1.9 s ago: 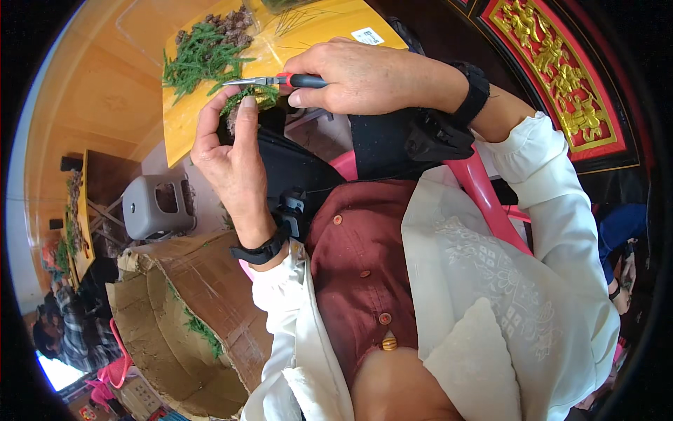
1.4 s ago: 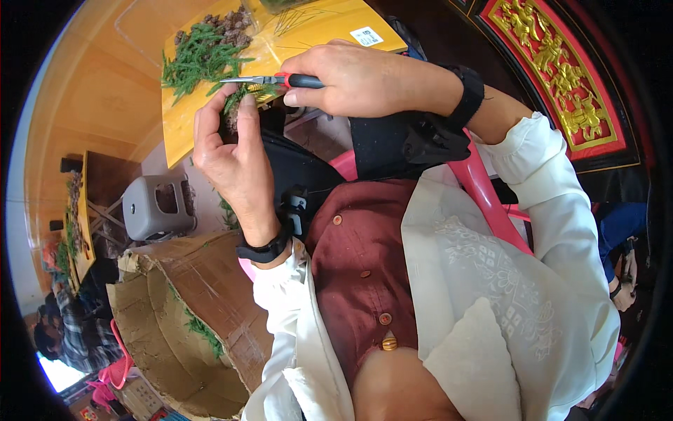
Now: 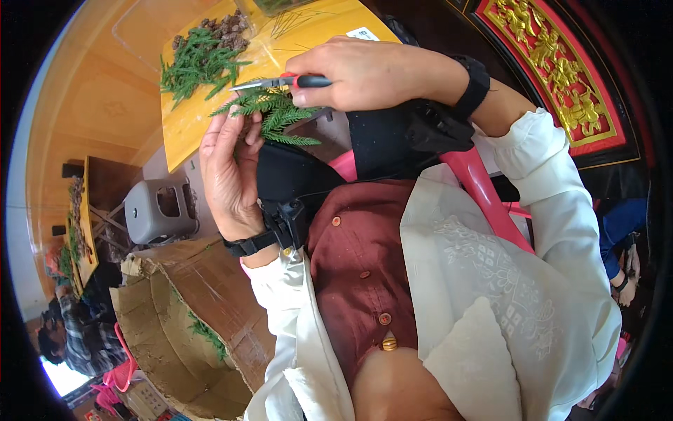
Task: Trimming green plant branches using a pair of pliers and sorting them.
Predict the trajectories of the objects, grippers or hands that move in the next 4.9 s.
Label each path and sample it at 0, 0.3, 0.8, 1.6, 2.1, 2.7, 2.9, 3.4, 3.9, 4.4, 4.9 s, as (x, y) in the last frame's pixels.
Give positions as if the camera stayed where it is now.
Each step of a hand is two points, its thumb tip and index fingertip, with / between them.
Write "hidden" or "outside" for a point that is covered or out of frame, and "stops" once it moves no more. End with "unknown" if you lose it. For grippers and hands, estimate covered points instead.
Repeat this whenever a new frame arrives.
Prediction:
red and black needle-nose pliers: (284, 81) (285, 78) (294, 81) outside (304, 67) (311, 18) (295, 15) (287, 30) (275, 27) (270, 26) (277, 38)
green fir sprig decoration: (270, 109) (266, 108) (266, 89) hidden hidden hidden hidden hidden hidden hidden hidden
bunch of thin wires: (288, 23) (288, 23) (288, 23) (288, 23) (288, 23) (288, 23) (288, 23) (271, 27) (268, 35) (271, 35) (265, 51)
left hand: (234, 114)/(240, 96) (228, 114)/(238, 92) (258, 88)/(235, 65) (232, 84)/(201, 73) (264, 83)/(236, 70) (269, 74)/(244, 62) (255, 65)/(235, 57) (219, 50)/(214, 47) (191, 58)/(190, 57) (188, 60)/(187, 60) (193, 64)/(194, 65)
right hand: (298, 102)/(303, 83) (293, 98)/(296, 78) (328, 63)/(328, 49) outside (303, 69)/(305, 52) (309, 18)/(316, 9) (298, 5)/outside (278, 0)/(267, 1) outside/(251, 1) (250, 1)/(246, 1) (250, 9)/(244, 7)

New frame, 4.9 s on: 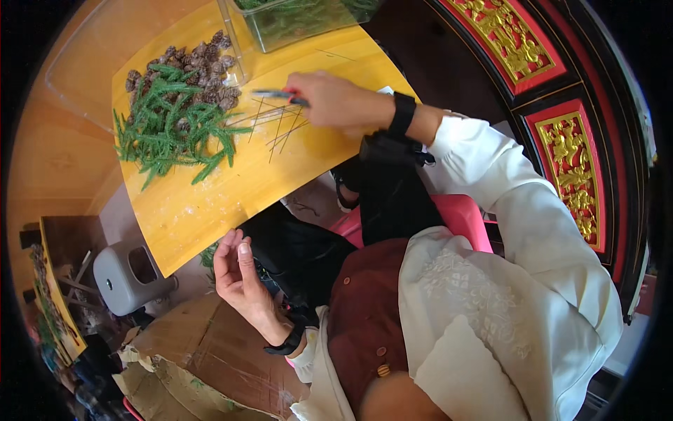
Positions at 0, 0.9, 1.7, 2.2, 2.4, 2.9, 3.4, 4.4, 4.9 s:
red and black needle-nose pliers: (286, 96) (315, 73) (324, 79) stops
single thin wire: hidden hidden hidden (375, 105) (389, 99) (393, 103) (394, 118) (377, 129) (369, 136)
left hand: (243, 241)/(235, 231) (237, 255)/(229, 244) (244, 252)/(256, 263) (291, 213)/(316, 227) (336, 177)/(342, 183) (394, 140)/(369, 116) (404, 157)/(378, 119) (359, 185)/(315, 145) (301, 216)/(254, 178)
right hand: (314, 108)/(297, 94) (307, 103)/(317, 78) (301, 149)/(303, 141) (398, 111)/(392, 111) (404, 105)/(401, 102) (407, 120)/(402, 112) (405, 143)/(405, 125) (391, 157)/(390, 134) (385, 161)/(382, 139)

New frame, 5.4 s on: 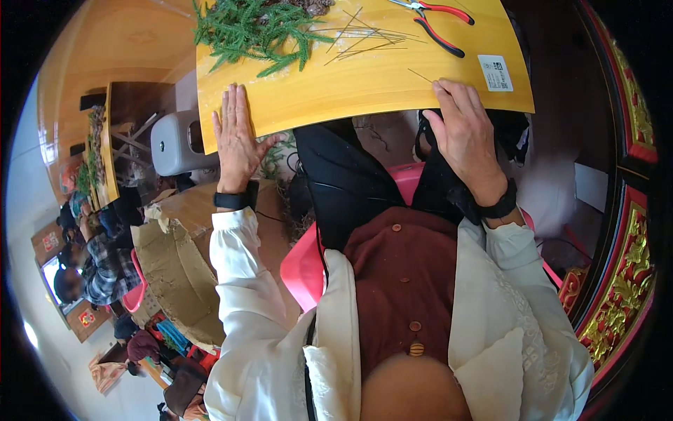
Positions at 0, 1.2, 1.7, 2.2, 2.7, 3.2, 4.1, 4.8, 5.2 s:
single thin wire: (424, 77) (482, 82) (479, 93) (436, 86) (397, 100) (409, 106) (402, 108) (407, 105) (396, 101)
small brown pine cone: hidden hidden outside (380, 64) (359, 79) (376, 91) (367, 91) (375, 98) (388, 104)
right hand: (435, 115)/(438, 86) (495, 117)/(495, 106) (490, 116)/(489, 107) (452, 96)/(453, 94) (411, 108)/(413, 101) (421, 115)/(426, 113) (416, 116)/(422, 114) (419, 116)/(423, 111) (423, 115)/(428, 114)

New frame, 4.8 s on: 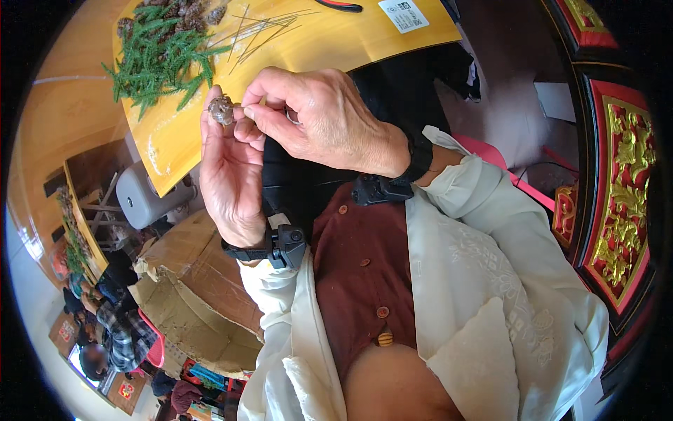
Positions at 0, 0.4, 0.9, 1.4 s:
single thin wire: (239, 105) (225, 108) (219, 109) (212, 116)
small brown pine cone: (222, 109) (235, 109) (232, 114) (235, 116)

